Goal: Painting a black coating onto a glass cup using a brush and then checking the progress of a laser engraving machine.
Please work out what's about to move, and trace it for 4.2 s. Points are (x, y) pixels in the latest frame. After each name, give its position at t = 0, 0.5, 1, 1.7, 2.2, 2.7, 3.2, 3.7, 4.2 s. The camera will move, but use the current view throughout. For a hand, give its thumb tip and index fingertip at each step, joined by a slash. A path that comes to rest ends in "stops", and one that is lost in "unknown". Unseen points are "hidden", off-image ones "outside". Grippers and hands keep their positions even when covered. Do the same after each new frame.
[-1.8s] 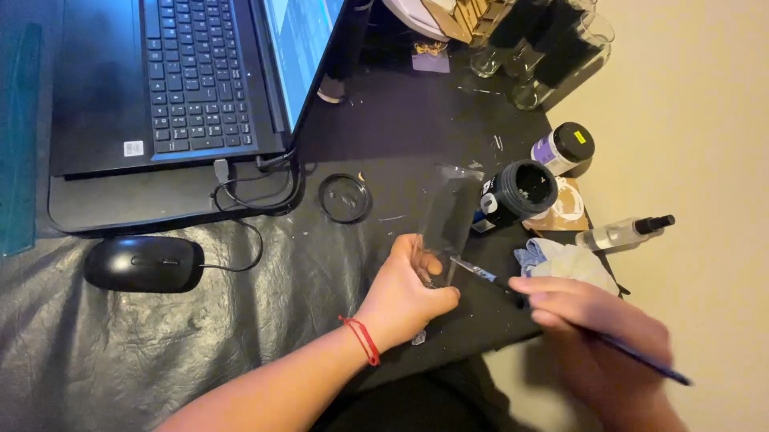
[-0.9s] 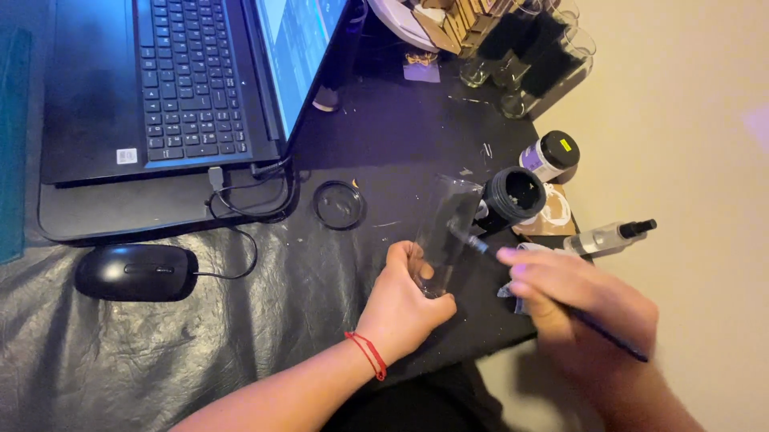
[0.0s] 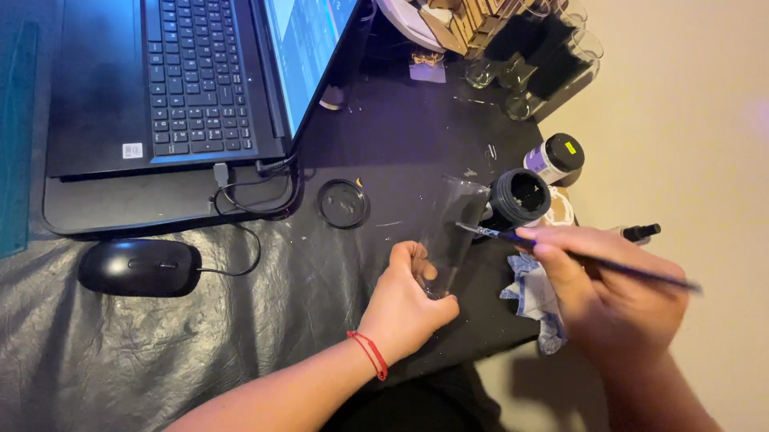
long black paintbrush: (574, 256) (582, 239) (613, 271) (533, 312) (544, 299) (582, 275) (567, 283) (566, 286) (617, 264)
right hand: (538, 238)/(535, 235) (580, 221)/(563, 238) (623, 252)/(590, 253) (502, 293)/(517, 290) (510, 287)/(526, 284) (545, 261)/(544, 259) (533, 269)/(533, 272) (535, 273)/(536, 274) (581, 243)/(581, 249)

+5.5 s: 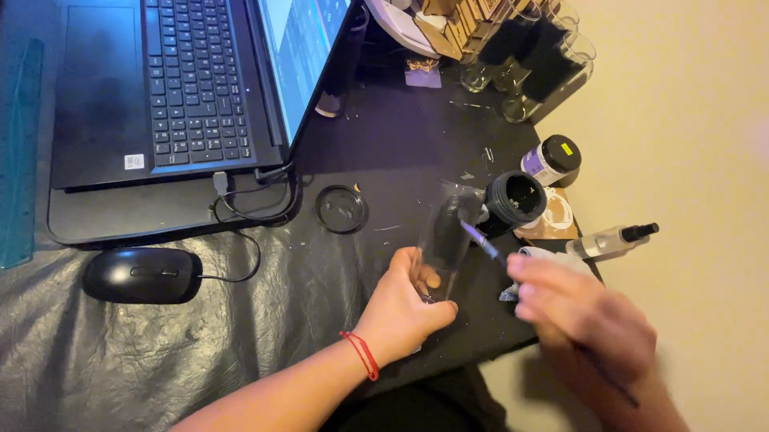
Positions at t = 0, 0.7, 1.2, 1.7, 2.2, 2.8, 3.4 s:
long black paintbrush: (547, 311) (550, 341) (504, 346) (544, 302) (562, 285) (555, 304) (496, 361)
right hand: (527, 316)/(512, 304) (529, 362)/(525, 333) (497, 346)/(480, 331) (522, 295)/(522, 296) (537, 268)/(532, 267) (543, 307)/(536, 304) (478, 357)/(469, 339)

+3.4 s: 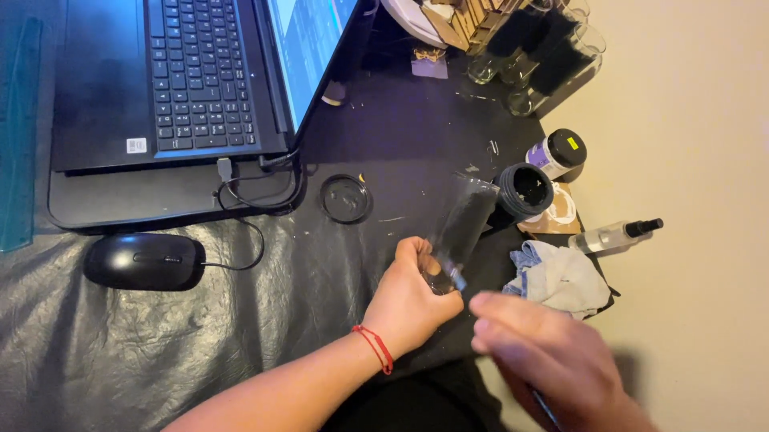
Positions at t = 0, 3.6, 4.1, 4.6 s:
tall glass with black coating: (460, 233) (527, 63) stops
tall glass with black coating: (344, 62) (344, 62) (344, 62) (349, 34)
left hand: (455, 292)/(431, 255) (514, 111)/(508, 80) (461, 106)/(418, 65) (370, 82)/(325, 51)

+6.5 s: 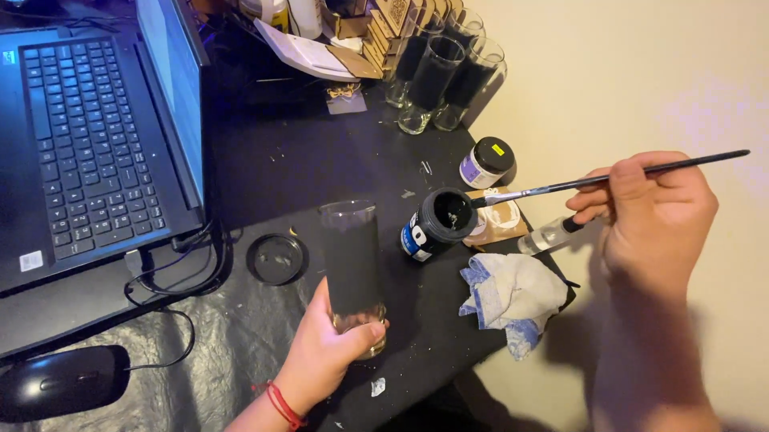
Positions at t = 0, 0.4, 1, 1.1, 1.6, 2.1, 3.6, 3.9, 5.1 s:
tall glass with black coating: (353, 276) (359, 278) (362, 282) (360, 282) (359, 282) (354, 287) (372, 295) (374, 296) (365, 295)
long black paintbrush: (607, 178) (529, 189) (471, 193) (496, 181) (596, 182) (521, 310) (530, 359) (523, 351) (524, 376)
left hand: (379, 325)/(367, 281) (379, 328)/(369, 293) (379, 333)/(366, 304) (377, 333)/(365, 302) (376, 331)/(369, 299) (363, 335)/(395, 343) (367, 355)/(395, 339) (374, 355)/(391, 335) (362, 353)/(375, 359)
right hand: (622, 154)/(620, 170) (515, 185)/(518, 186) (459, 196)/(461, 204) (481, 183)/(483, 187) (618, 159)/(615, 173) (511, 315)/(509, 298) (546, 383)/(539, 353) (491, 356)/(494, 326) (498, 377)/(491, 357)

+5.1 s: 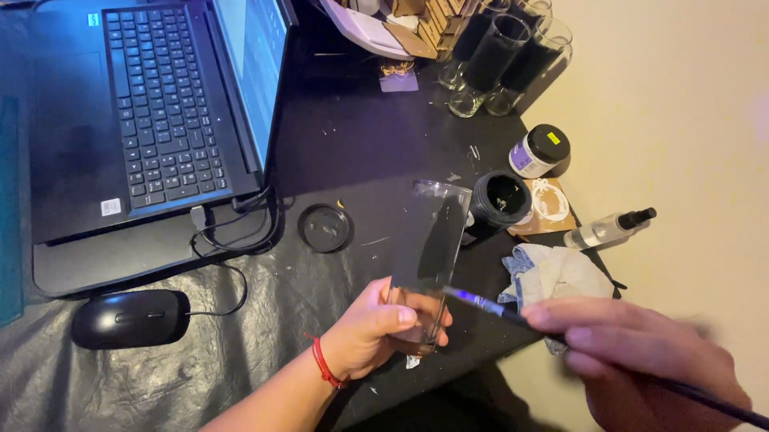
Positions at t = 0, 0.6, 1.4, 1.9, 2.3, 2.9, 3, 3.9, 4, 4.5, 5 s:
tall glass with black coating: (428, 264) (429, 266) (441, 274) (437, 264) (432, 264) (434, 267) (431, 264) (435, 265) stops
long black paintbrush: (607, 352) (603, 348) (637, 284) (607, 331) (615, 271) (617, 274) (605, 300) (636, 289) (624, 276) (560, 314) (560, 337)
left hand: (419, 321)/(426, 330) (414, 321)/(447, 333) (424, 333)/(451, 334) (433, 319)/(419, 301) (437, 318)/(427, 298) (434, 321)/(434, 296) (432, 320)/(436, 293) (437, 330)/(434, 297) (439, 329)/(436, 292) (437, 332)/(437, 303) (438, 332)/(432, 302)
right hand: (576, 351)/(569, 331) (581, 349)/(579, 328) (680, 300)/(676, 285) (601, 329)/(581, 317) (606, 265)/(605, 262) (614, 272)/(608, 269) (581, 290)/(573, 288) (659, 296)/(649, 294) (637, 281)/(638, 278) (551, 332)/(536, 312) (538, 356)/(545, 342)

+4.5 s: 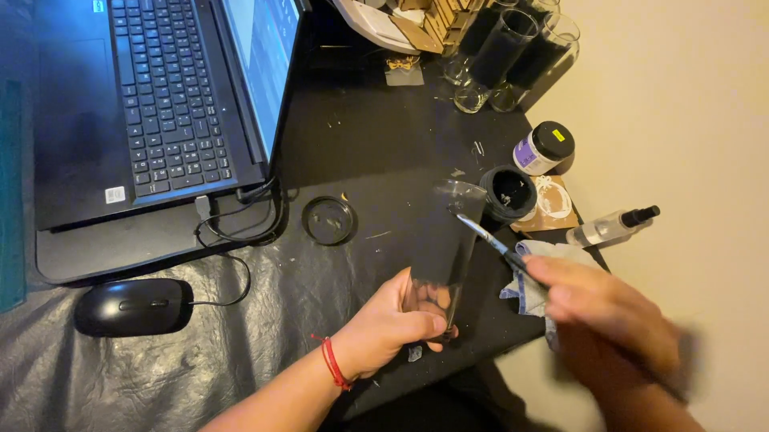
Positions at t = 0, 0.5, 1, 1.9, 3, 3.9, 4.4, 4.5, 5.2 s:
tall glass with black coating: (443, 259) (444, 256) (442, 255) (444, 256) (421, 234) (423, 236) (421, 237) (423, 235) (427, 239)
long black paintbrush: (570, 306) (569, 329) (599, 337) (612, 329) (630, 159) (644, 152) (630, 205) (632, 199) (605, 261)
left hand: (442, 325)/(442, 296) (443, 324)/(437, 295) (442, 322)/(436, 290) (443, 325)/(431, 296) (433, 304)/(430, 263) (435, 305)/(427, 274) (440, 304)/(432, 269) (439, 304)/(427, 272) (437, 304)/(426, 280)
right hand: (560, 324)/(545, 304) (546, 348)/(555, 333) (577, 353)/(572, 322) (595, 330)/(579, 325) (605, 152)/(599, 159) (648, 128)/(641, 149) (676, 178)/(668, 190) (674, 179)/(662, 188) (606, 260)/(600, 254)

